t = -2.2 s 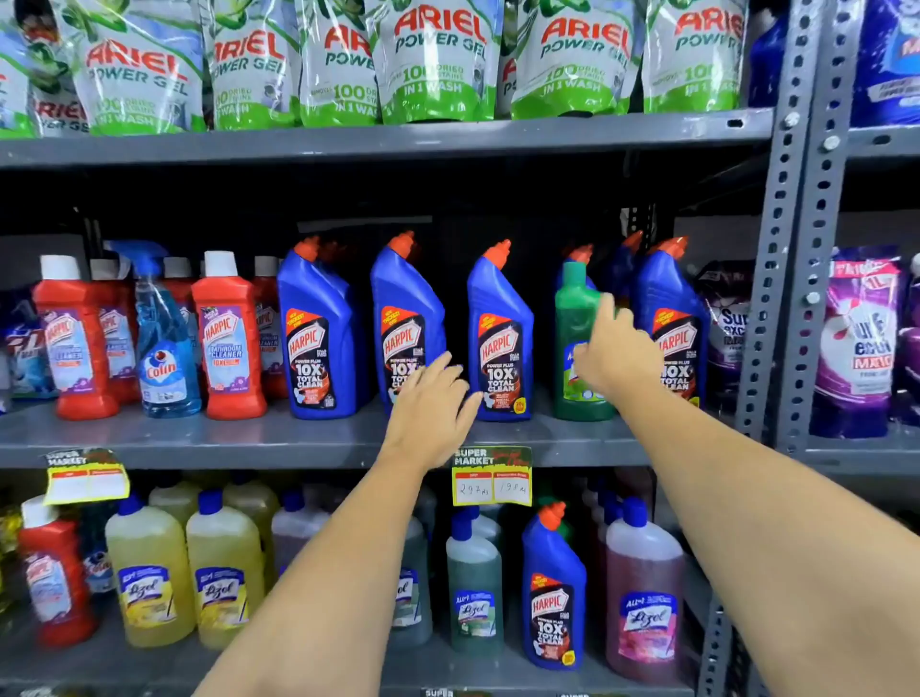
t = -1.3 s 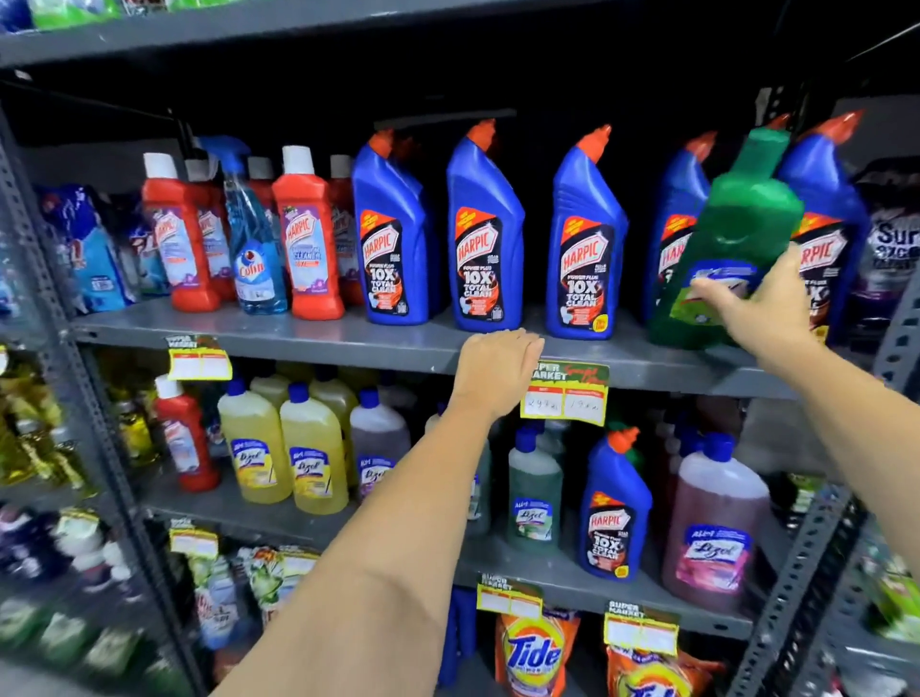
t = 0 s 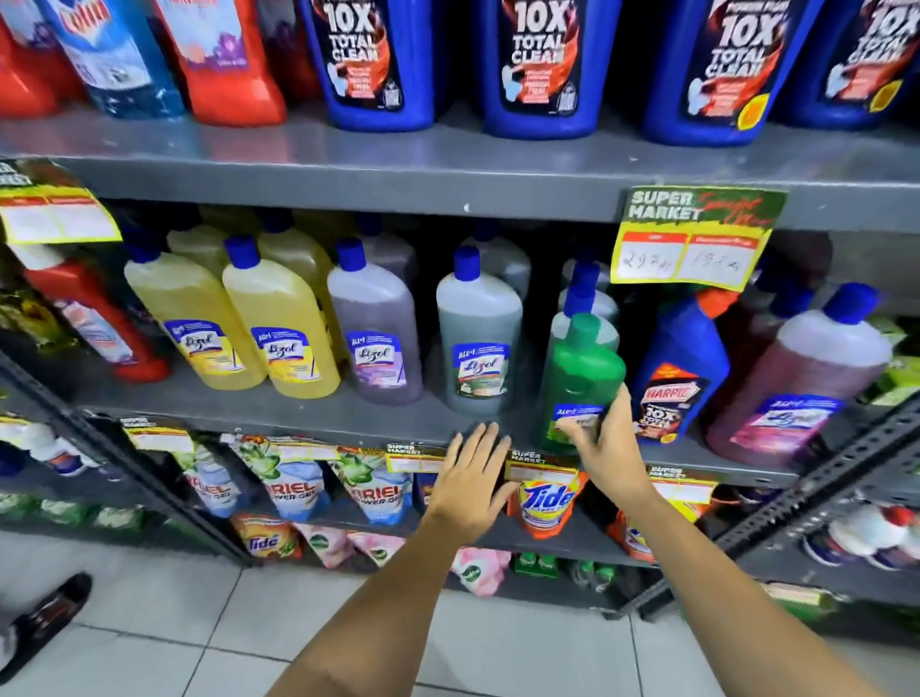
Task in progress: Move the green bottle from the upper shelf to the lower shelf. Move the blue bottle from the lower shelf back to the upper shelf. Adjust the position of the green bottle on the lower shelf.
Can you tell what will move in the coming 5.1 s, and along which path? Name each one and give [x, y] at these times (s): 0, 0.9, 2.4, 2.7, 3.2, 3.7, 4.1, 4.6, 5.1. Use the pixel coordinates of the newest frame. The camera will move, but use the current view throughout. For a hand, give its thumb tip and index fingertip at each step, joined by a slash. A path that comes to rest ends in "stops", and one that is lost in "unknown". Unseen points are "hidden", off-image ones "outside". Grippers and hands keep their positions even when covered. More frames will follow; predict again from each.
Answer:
green Lizol bottle: [581, 385] [603, 378] [603, 378] [603, 378] [603, 378] [603, 378] [603, 378] [585, 385] [631, 385]
blue Harpic toilet cleaner bottle: [678, 371] [680, 364] outside outside outside outside outside stops
left hand: [514, 477]/[504, 433] [524, 485]/[504, 434] [658, 168]/[608, 180] [662, 165]/[609, 176] [664, 161]/[608, 174] [659, 162]/[609, 166] [582, 322]/[563, 259] [522, 482]/[504, 454] [520, 480]/[510, 447]
right hand: [562, 420]/[590, 380] [629, 391]/[702, 371] [860, 15]/outside [803, 90]/outside [805, 94]/outside [810, 87]/outside outside [546, 407]/[605, 369] [577, 408]/[644, 382]

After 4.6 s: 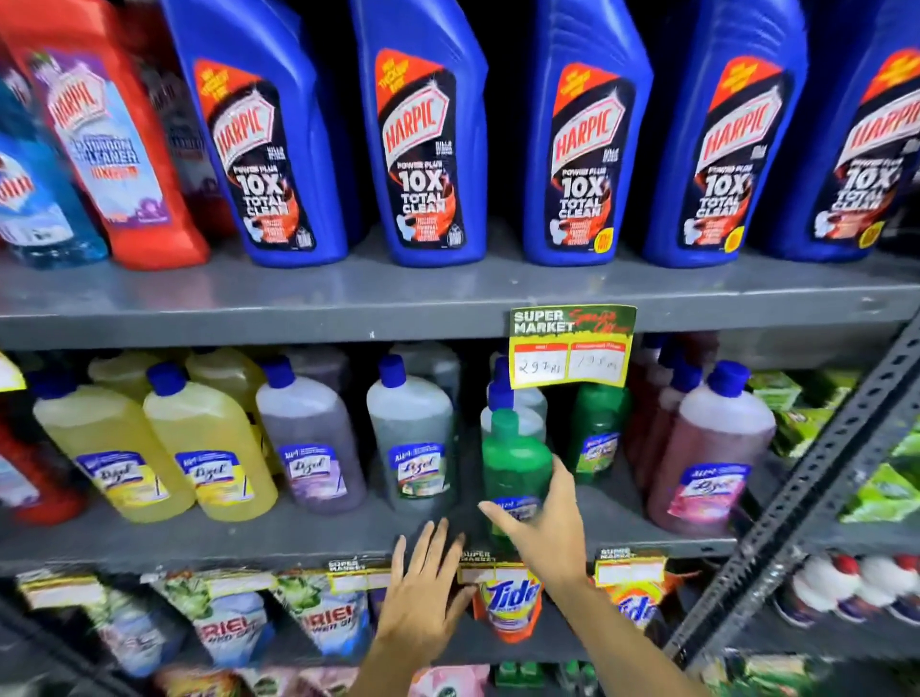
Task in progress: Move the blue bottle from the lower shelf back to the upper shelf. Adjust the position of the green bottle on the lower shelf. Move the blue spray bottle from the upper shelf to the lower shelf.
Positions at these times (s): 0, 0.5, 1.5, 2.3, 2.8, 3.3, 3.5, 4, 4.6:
green Lizol bottle: [515, 479] [559, 473] [616, 457] [618, 435] [618, 435] hidden hidden hidden hidden
blue Colin spray bottle: [26, 172] [26, 172] [26, 172] [26, 172] [26, 172] [26, 172] [26, 172] outside outside
left hand: [471, 588]/[453, 556] [469, 586]/[458, 547] [471, 582]/[458, 541] [423, 464]/[407, 403] [24, 343]/outside outside outside outside outside
right hand: [482, 505]/[537, 456] [516, 500]/[575, 465] [576, 485]/[633, 450] [543, 415]/[532, 371] [211, 292]/[216, 228] outside outside outside outside

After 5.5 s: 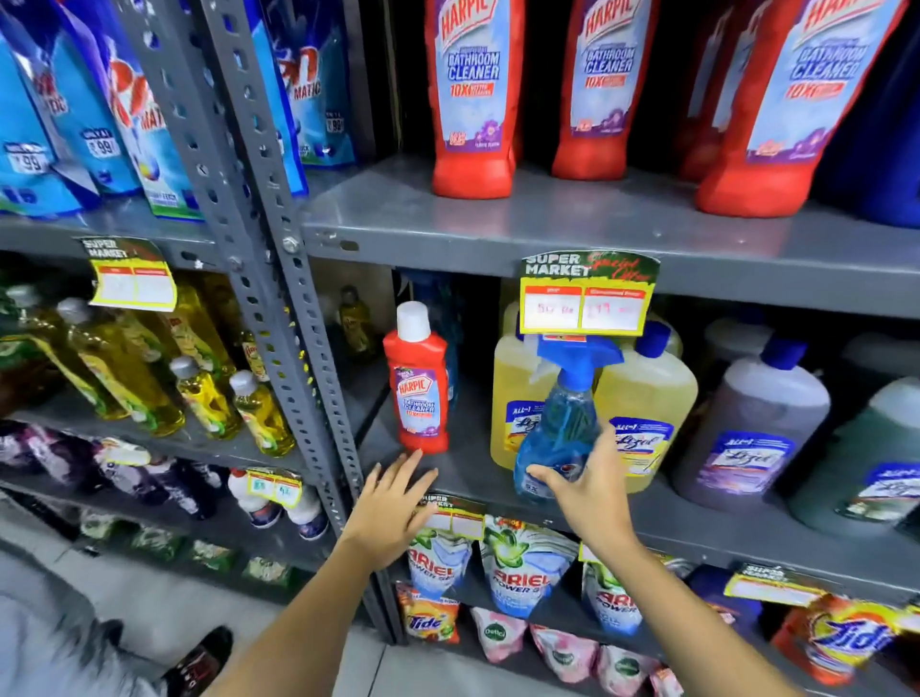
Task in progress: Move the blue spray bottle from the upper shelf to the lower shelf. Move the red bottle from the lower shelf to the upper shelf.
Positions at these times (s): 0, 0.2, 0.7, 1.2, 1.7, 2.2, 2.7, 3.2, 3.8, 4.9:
blue Colin spray bottle: [563, 421] [543, 419] [535, 418] [537, 426] stops
red Harpic bathroom cleaner bottle: [418, 381] [418, 381] [418, 381] [419, 378] [428, 376] outside [631, 22] [622, 23] [619, 27] [609, 81]
left hand: [431, 502]/[433, 467] [433, 503]/[432, 467] [432, 505]/[431, 468] [433, 511]/[429, 467] [431, 509]/[422, 461] [469, 250]/[475, 195] [497, 258]/[491, 218] [497, 254]/[491, 215] [497, 255]/[491, 213] [431, 419]/[431, 380]
right hand: [526, 471]/[572, 418] [514, 464]/[554, 415] [505, 462]/[578, 410] [406, 407]/[455, 364] [414, 403]/[435, 359] outside [605, 52]/outside [578, 186]/[616, 119] [590, 176]/[615, 122] [634, 379]/[635, 360]

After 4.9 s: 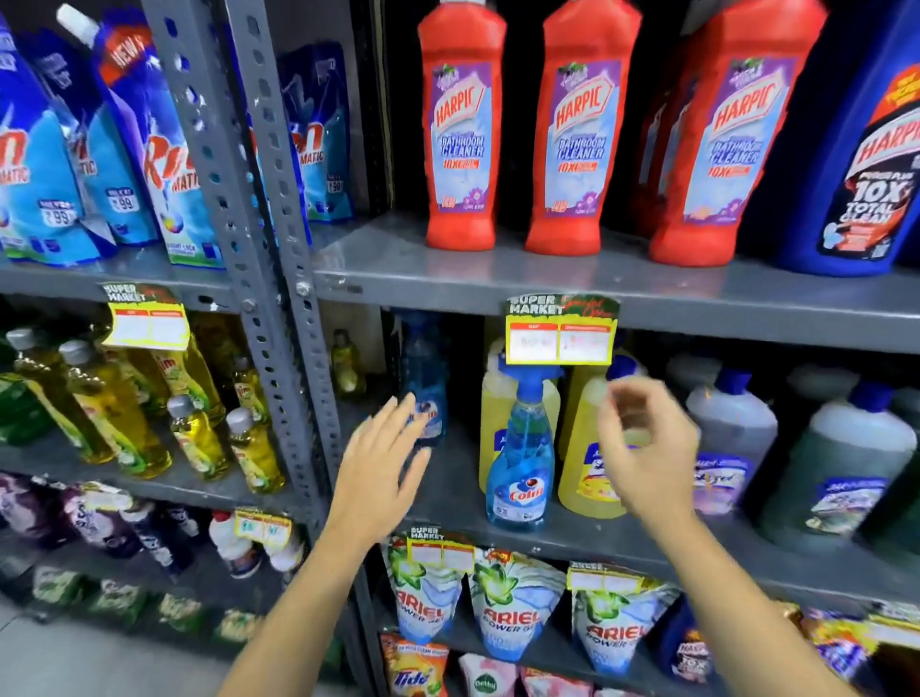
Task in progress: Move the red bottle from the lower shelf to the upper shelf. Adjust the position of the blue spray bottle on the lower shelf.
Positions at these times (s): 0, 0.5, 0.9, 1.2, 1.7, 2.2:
blue Colin spray bottle: [523, 451] [523, 447] [461, 434] [428, 420] [418, 413] [414, 410]
left hand: [426, 447]/[425, 411] [426, 540]/[412, 495] stops
right hand: [606, 402]/[606, 385] [516, 501]/[539, 468] [455, 486]/[482, 458] [424, 468]/[452, 448] [411, 451]/[429, 414] [406, 447]/[424, 410]

